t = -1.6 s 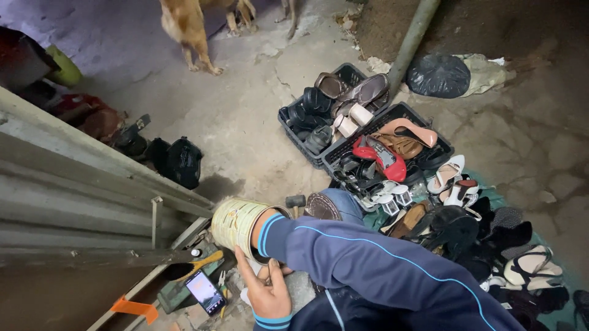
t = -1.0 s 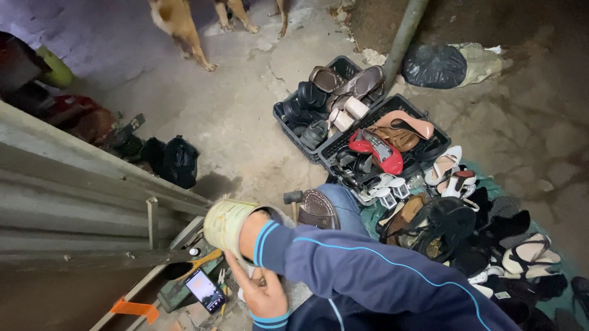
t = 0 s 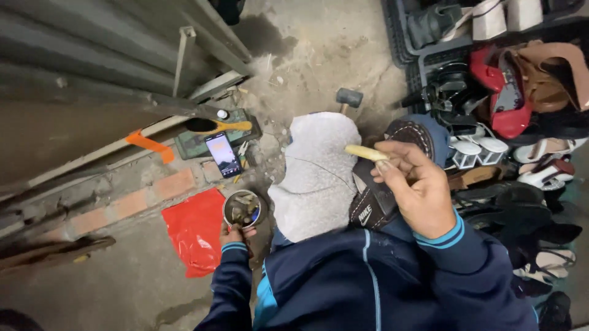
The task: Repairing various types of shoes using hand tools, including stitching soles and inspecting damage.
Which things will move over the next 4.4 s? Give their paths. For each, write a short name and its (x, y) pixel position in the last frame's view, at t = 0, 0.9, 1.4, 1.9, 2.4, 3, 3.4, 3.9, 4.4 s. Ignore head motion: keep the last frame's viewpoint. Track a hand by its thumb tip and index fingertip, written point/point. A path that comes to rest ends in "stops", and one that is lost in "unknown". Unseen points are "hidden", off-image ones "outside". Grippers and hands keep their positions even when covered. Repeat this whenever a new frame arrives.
pale yellow wax stick: (365, 154) (326, 156) (329, 157) (329, 159) (327, 157) (331, 153) (334, 152) (270, 174) hidden
stitching awl: hidden (301, 166) (311, 167) (321, 167) (321, 166) (314, 164) hidden hidden hidden
left hand: (238, 224)/(226, 217) (296, 187)/(297, 168) (310, 186)/(317, 167) (315, 188)/(320, 168) (316, 180)/(322, 162) (301, 179)/(312, 165) (285, 177)/(291, 160) (265, 176)/(270, 178) (259, 177)/(255, 177)
right hand: (383, 163)/(380, 144) (331, 171)/(339, 165) (331, 170)/(340, 172) (330, 172)/(338, 173) (334, 169)/(336, 165) (339, 165)/(341, 161) (340, 166)/(342, 159) (327, 184)/(323, 170) (423, 178)/(433, 165)

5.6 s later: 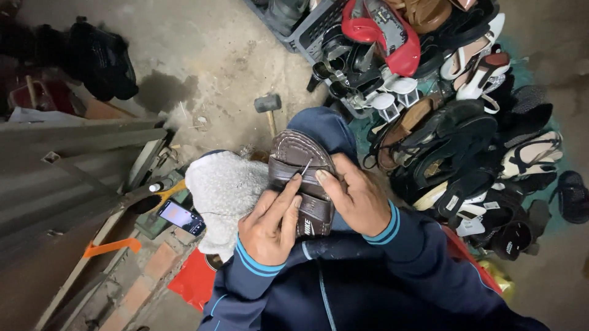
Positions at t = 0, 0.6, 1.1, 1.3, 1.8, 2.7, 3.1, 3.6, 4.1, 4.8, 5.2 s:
brown leather Nike sandal: (302, 182) (299, 184) (278, 182) (279, 177) (278, 174) (278, 176) (283, 183) (283, 200) (284, 199) (287, 200) (282, 203)
stitching awl: (302, 174) (296, 176) (270, 187) (272, 183) (270, 180) (263, 185) (264, 183) (266, 181) (267, 179) (247, 189) (230, 217)
left hand: (294, 199)/(298, 178) (283, 201)/(294, 181) (255, 214)/(264, 188) (256, 210)/(268, 184) (263, 200)/(275, 173) (259, 190)/(269, 173) (274, 186)/(276, 172) (261, 186)/(255, 197) (269, 189)/(267, 179) (263, 195)/(238, 196) (232, 223)/(222, 225)
right hand: (321, 174)/(327, 180) (308, 185)/(317, 176) (278, 200)/(297, 198) (281, 195)/(298, 192) (280, 193)/(297, 190) (278, 202)/(291, 187) (330, 156)/(327, 147) (301, 193)/(299, 196) (285, 176)/(278, 167) (296, 183)/(261, 172) (316, 184)/(300, 164)

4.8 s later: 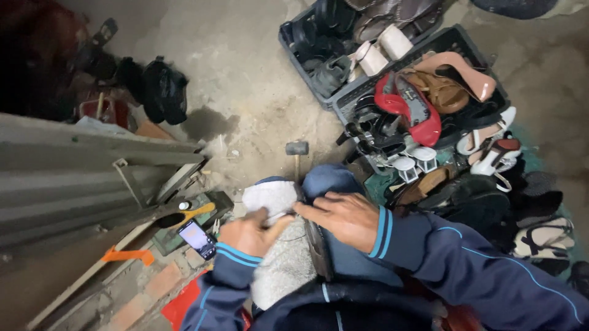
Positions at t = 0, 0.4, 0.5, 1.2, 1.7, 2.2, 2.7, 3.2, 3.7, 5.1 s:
stitching awl: (279, 219) (258, 242) (260, 241) (275, 228) (277, 217) (288, 244) (268, 224) (289, 236) (280, 245) hidden
thin dark thread: hidden (285, 234) (286, 238) (283, 226) (285, 212) (289, 224) (293, 235) (325, 217) (321, 225) (335, 223)
left hand: (293, 227)/(268, 225) (261, 247)/(247, 249) (268, 242)/(257, 252) (259, 217)/(279, 245) (296, 216)/(295, 206) (299, 248)/(290, 270) (286, 211)/(277, 219) (293, 238)/(296, 212) (303, 234)/(308, 222) (164, 330)/outside
right hand: (325, 220)/(296, 205) (345, 223)/(334, 204) (363, 230)/(349, 222) (295, 218)/(289, 214) (298, 209)/(293, 212) (311, 213)/(304, 186) (373, 232)/(397, 251) (341, 215)/(334, 206) (332, 221)/(341, 223) (348, 213)/(356, 223)

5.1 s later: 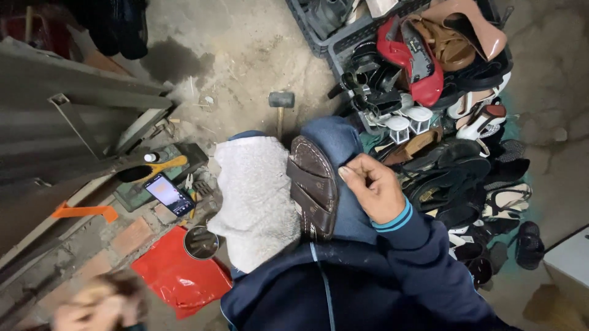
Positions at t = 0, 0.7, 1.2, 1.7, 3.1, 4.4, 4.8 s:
brown leather Nike sandal: (314, 188) (314, 188) (314, 188) (314, 188) (313, 184) (313, 171) (311, 170)
stitching awl: hidden (288, 193) (293, 192) (290, 193) (310, 179) (315, 172) (308, 175)
thin dark thread: (329, 180) (323, 190) (319, 196) (326, 205) hidden hidden hidden
left hand: (134, 293)/(139, 313) (294, 192)/(296, 177) (307, 184)/(316, 178) (288, 206)/(287, 189) (295, 201)/(308, 184) (306, 191)/(319, 164) (305, 186)/(318, 165)
right hand: (345, 170)/(352, 181) (384, 173)/(372, 178) (353, 182)/(362, 198) (336, 194)/(341, 188) (324, 187)/(337, 194) (321, 182)/(333, 184) (317, 185)/(332, 185)

